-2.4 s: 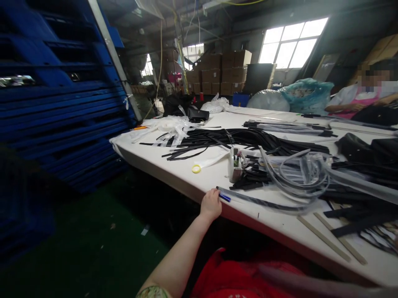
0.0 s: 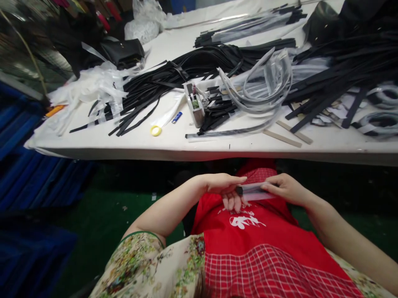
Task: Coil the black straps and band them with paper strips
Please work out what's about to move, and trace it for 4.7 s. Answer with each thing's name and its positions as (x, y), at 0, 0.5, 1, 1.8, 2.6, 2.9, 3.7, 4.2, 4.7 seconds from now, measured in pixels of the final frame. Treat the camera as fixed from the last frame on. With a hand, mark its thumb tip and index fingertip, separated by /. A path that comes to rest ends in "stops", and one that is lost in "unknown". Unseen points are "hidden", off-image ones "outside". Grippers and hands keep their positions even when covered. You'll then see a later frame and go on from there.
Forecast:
black strap in clear sleeve: (254, 191) (261, 191) (261, 187) (268, 185) (278, 186) (263, 176) (284, 166) (267, 176) (271, 165)
left hand: (250, 180)/(247, 207) (249, 187)/(248, 212) (242, 179)/(243, 198) (237, 178)/(235, 200) (241, 185)/(238, 205) (258, 139)/(275, 135) (285, 176)/(270, 191) (268, 151)/(267, 161) (278, 151)/(283, 163)
right hand: (259, 188)/(269, 197) (270, 184)/(283, 197) (266, 182)/(280, 196) (282, 183)/(292, 195) (296, 190)/(294, 190) (256, 194)/(253, 205) (284, 170)/(283, 158) (271, 192)/(262, 200) (257, 197)/(250, 199)

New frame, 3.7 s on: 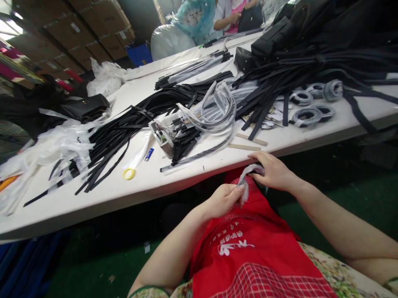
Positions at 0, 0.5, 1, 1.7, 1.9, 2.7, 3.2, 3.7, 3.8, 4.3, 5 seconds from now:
black strap in clear sleeve: (247, 175) (235, 191) (235, 179) (224, 178) (237, 174) (216, 157) (216, 153) (226, 187) (222, 185) (214, 176) (221, 184)
left hand: (246, 186)/(241, 205) (229, 167)/(234, 175) (232, 167)/(244, 174) (229, 172)/(235, 175) (232, 176)/(234, 193) (205, 146)/(216, 151) (225, 151)/(224, 155) (227, 182)/(213, 194) (223, 179)/(213, 198) (200, 163)/(214, 172) (207, 172)/(213, 174)
right hand: (250, 178)/(246, 168) (238, 207)/(237, 216) (233, 214)/(230, 218) (234, 219)/(231, 229) (250, 170)/(249, 179) (247, 164)/(243, 163) (228, 171)/(229, 180) (231, 190)/(232, 189) (230, 186)/(229, 184) (220, 171)/(213, 172) (220, 184)/(221, 182)

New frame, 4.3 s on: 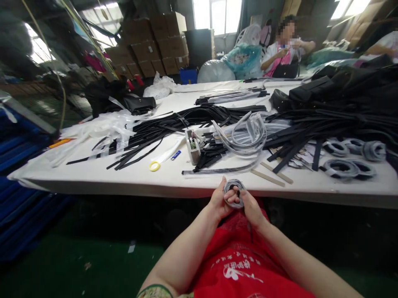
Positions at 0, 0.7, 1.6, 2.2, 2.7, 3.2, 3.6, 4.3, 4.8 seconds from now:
black strap in clear sleeve: (234, 194) (238, 205) (240, 243) (239, 243) (240, 242) (242, 242) (243, 238) (243, 242) (246, 246)
left hand: (223, 177)/(236, 190) (229, 188)/(232, 192) (237, 221)/(242, 228) (238, 220)/(241, 228) (239, 219)/(242, 228) (240, 220)/(243, 228) (240, 220)/(243, 228) (241, 218)/(249, 228) (246, 233)/(249, 238)
right hand: (242, 191)/(233, 190) (238, 204)/(237, 202) (268, 180)/(266, 177) (269, 179)/(267, 179) (268, 177)/(268, 178) (269, 179)/(268, 180) (269, 172)/(269, 173) (252, 242)/(260, 248) (245, 223)/(250, 228)

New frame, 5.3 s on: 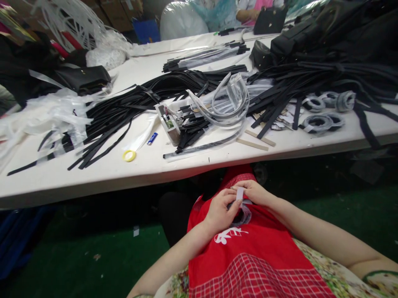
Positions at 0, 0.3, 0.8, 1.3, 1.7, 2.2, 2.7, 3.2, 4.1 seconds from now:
black strap in clear sleeve: (241, 212) (237, 212) (228, 201) (219, 190) (211, 188) (210, 184) (209, 180) (207, 176) (206, 177)
white paper strip: (240, 194) (235, 193) (228, 191) (221, 189) (203, 194) (202, 190) (201, 185) (200, 180) (201, 179)
left hand: (241, 201)/(245, 204) (234, 196)/(235, 203) unknown
right hand: (233, 190)/(234, 195) (236, 191)/(236, 197) (235, 198)/(232, 195) (232, 204)/(219, 189) (187, 139)/(183, 138) (166, 129)/(169, 132) (171, 151)/(177, 152) (209, 179)/(215, 184) (202, 188)/(205, 191)

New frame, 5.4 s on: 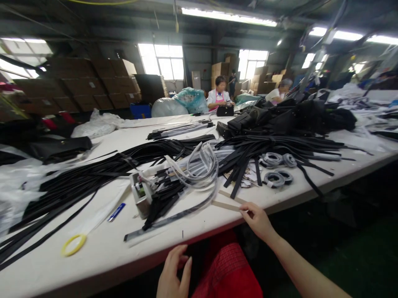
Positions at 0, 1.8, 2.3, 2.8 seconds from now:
black strap in clear sleeve: (178, 215) (251, 279) outside (219, 294)
left hand: (190, 257)/(189, 247) (231, 281)/outside outside outside
right hand: (243, 210)/(241, 211) (274, 248)/(276, 244) outside/(225, 282) (232, 284)/(227, 277)

